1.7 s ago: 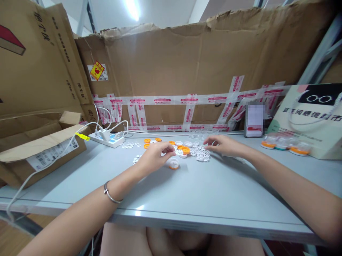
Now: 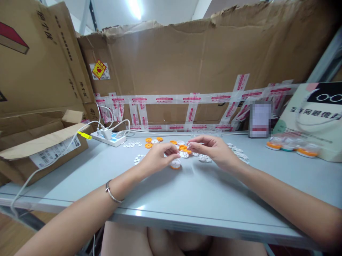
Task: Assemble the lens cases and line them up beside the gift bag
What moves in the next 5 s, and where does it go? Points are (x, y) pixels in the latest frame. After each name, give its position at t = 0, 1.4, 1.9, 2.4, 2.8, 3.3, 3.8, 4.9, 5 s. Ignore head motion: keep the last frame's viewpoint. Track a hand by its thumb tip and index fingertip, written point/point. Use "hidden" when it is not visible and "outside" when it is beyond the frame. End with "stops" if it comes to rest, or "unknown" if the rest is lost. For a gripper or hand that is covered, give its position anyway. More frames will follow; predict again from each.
small white lens basket: (189, 144) (182, 150) (182, 151) hidden hidden hidden hidden hidden hidden
left hand: (180, 156)/(179, 157) (179, 151)/(177, 152) (179, 153)/(177, 155) (181, 170)/(177, 157) (181, 169)/(178, 161) (182, 170)/(179, 161) (179, 165)/(177, 160) (183, 166)/(180, 159) (184, 168)/(179, 159)
right hand: (190, 145)/(189, 144) (189, 154)/(183, 154) (189, 157)/(182, 157) (186, 152)/(180, 150) (179, 158)/(178, 160) (178, 159)/(178, 162) (178, 163)/(175, 169) (180, 158)/(176, 158) (179, 158)/(175, 158)

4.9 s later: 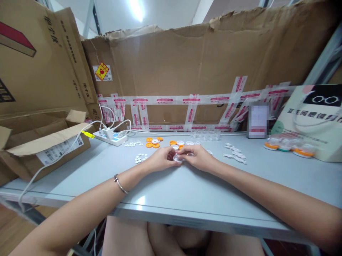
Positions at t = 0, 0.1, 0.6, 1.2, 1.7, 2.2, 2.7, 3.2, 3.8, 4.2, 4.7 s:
white and orange lens case base: (177, 159) (178, 159) (176, 152) (175, 147) (177, 145) (179, 147) (178, 148) (179, 150) (177, 148) (193, 133) hidden
white lens holder stem: (177, 156) (178, 156) (176, 146) (176, 141) (179, 138) (181, 141) (181, 143) hidden hidden hidden hidden
clear plastic cup: hidden hidden hidden (219, 132) (187, 128) (181, 139) (181, 142) (181, 144) (179, 142) (195, 128) hidden
left hand: (182, 165)/(179, 158) (183, 166)/(179, 158) (180, 155)/(176, 149) (179, 149)/(174, 143) (180, 146)/(180, 140) (183, 148)/(176, 144) (184, 148)/(176, 146) (188, 156)/(174, 151) (187, 156)/(172, 146) (185, 158)/(175, 140) (170, 140)/(167, 136)
right hand: (179, 156)/(175, 157) (178, 157)/(175, 157) (214, 128)/(214, 129) (218, 133)/(217, 130) (189, 131)/(191, 125) (185, 141)/(183, 136) (184, 144)/(183, 139) (181, 142)/(184, 143) (185, 142)/(179, 136) (195, 133)/(197, 124) (246, 139)/(249, 133)

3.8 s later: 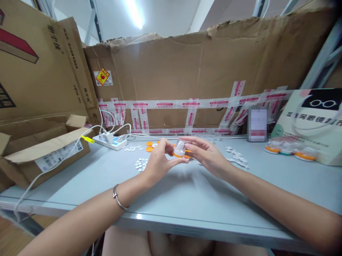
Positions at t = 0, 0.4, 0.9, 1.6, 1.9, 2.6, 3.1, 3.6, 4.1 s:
white and orange lens case base: (178, 154) (194, 137) hidden hidden hidden hidden hidden hidden hidden
clear plastic cup: (180, 146) (197, 132) hidden hidden hidden hidden hidden hidden hidden
white gear with shaft: hidden hidden hidden (133, 146) (150, 142) (178, 169) (178, 169) hidden hidden
orange round lid: (150, 149) (150, 149) (150, 149) (150, 149) (150, 149) (150, 149) (150, 148) (180, 165) (179, 170)
left hand: (189, 162)/(173, 151) (187, 163)/(176, 145) (171, 145)/(167, 141) (132, 147)/(134, 147) (150, 143)/(152, 144) (156, 147)/(157, 147) (149, 150)/(149, 151) (178, 166)/(180, 170) (161, 151)/(161, 151)
right hand: (186, 147)/(180, 140) (196, 138)/(197, 128) (247, 142)/(249, 136) (258, 140)/(269, 136) (262, 135)/(275, 132) (247, 126)/(255, 135) (240, 125)/(250, 136) (236, 125)/(247, 136) (232, 125)/(243, 137)

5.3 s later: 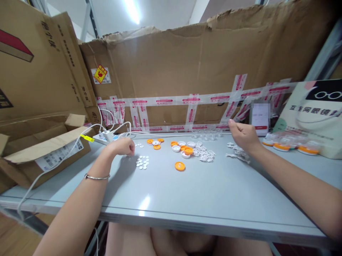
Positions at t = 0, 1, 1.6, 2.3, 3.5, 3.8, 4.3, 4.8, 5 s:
small white gear: (132, 152) (177, 161) (177, 162) (178, 164) (178, 162) hidden hidden hidden hidden
left hand: (129, 153)/(132, 156) (174, 161)/(176, 162) (176, 163)/(178, 165) (175, 162)/(178, 164) (175, 164)/(178, 165) (175, 164)/(178, 166) (171, 165)/(176, 168) (158, 150)/(161, 153) (145, 155)/(147, 156)
right hand: (229, 122)/(241, 134) (183, 172)/(181, 167) (179, 167)/(178, 165) (179, 162)/(182, 162) (180, 166)/(178, 164) (180, 166)/(179, 167) (181, 166)/(181, 170) (181, 167)/(181, 169) (181, 167)/(180, 167)

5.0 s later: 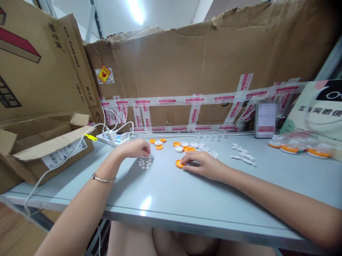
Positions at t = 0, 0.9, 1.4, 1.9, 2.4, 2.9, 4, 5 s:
orange round lid: (180, 164) (180, 164) (179, 165) (180, 165) (179, 165) (179, 166) (180, 166) (182, 156)
small white gear: (150, 157) (169, 156) (177, 162) (178, 164) (178, 164) hidden hidden hidden
small white gear: hidden hidden hidden hidden (149, 161) (179, 156) (179, 164) (182, 154)
left hand: (147, 155)/(149, 155) (167, 158)/(169, 159) (177, 163)/(175, 164) (158, 153)/(158, 154) (147, 162)/(148, 164) (181, 157)/(178, 154) (182, 169)/(179, 164) (182, 160)/(179, 154)
right hand: (183, 168)/(182, 167) (182, 167)/(178, 162) (181, 168)/(178, 160) (181, 169)/(180, 160) (181, 169)/(180, 160) (185, 162)/(179, 163) (185, 167)/(184, 171) (183, 158)/(186, 151)

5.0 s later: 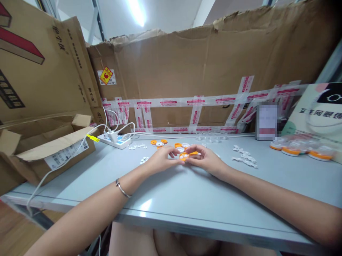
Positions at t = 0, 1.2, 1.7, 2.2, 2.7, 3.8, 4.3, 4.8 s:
orange round lid: (184, 157) (190, 149) (190, 151) (189, 153) (188, 156) stops
small white gear: (184, 156) (189, 149) (189, 150) (188, 152) hidden hidden hidden hidden
left hand: (183, 162)/(180, 156) (180, 147)/(176, 148) (183, 146)/(179, 146) (183, 147)/(183, 149) (185, 151)/(184, 154) (187, 154)/(183, 158) (186, 160)/(184, 158) (188, 156)/(187, 154)
right hand: (185, 159)/(187, 153) (192, 152)/(193, 147) (191, 155)/(193, 149) (192, 157)/(191, 151) (189, 160)/(188, 154) (185, 160)/(188, 156) (184, 159)/(190, 155) (185, 159)/(189, 150)

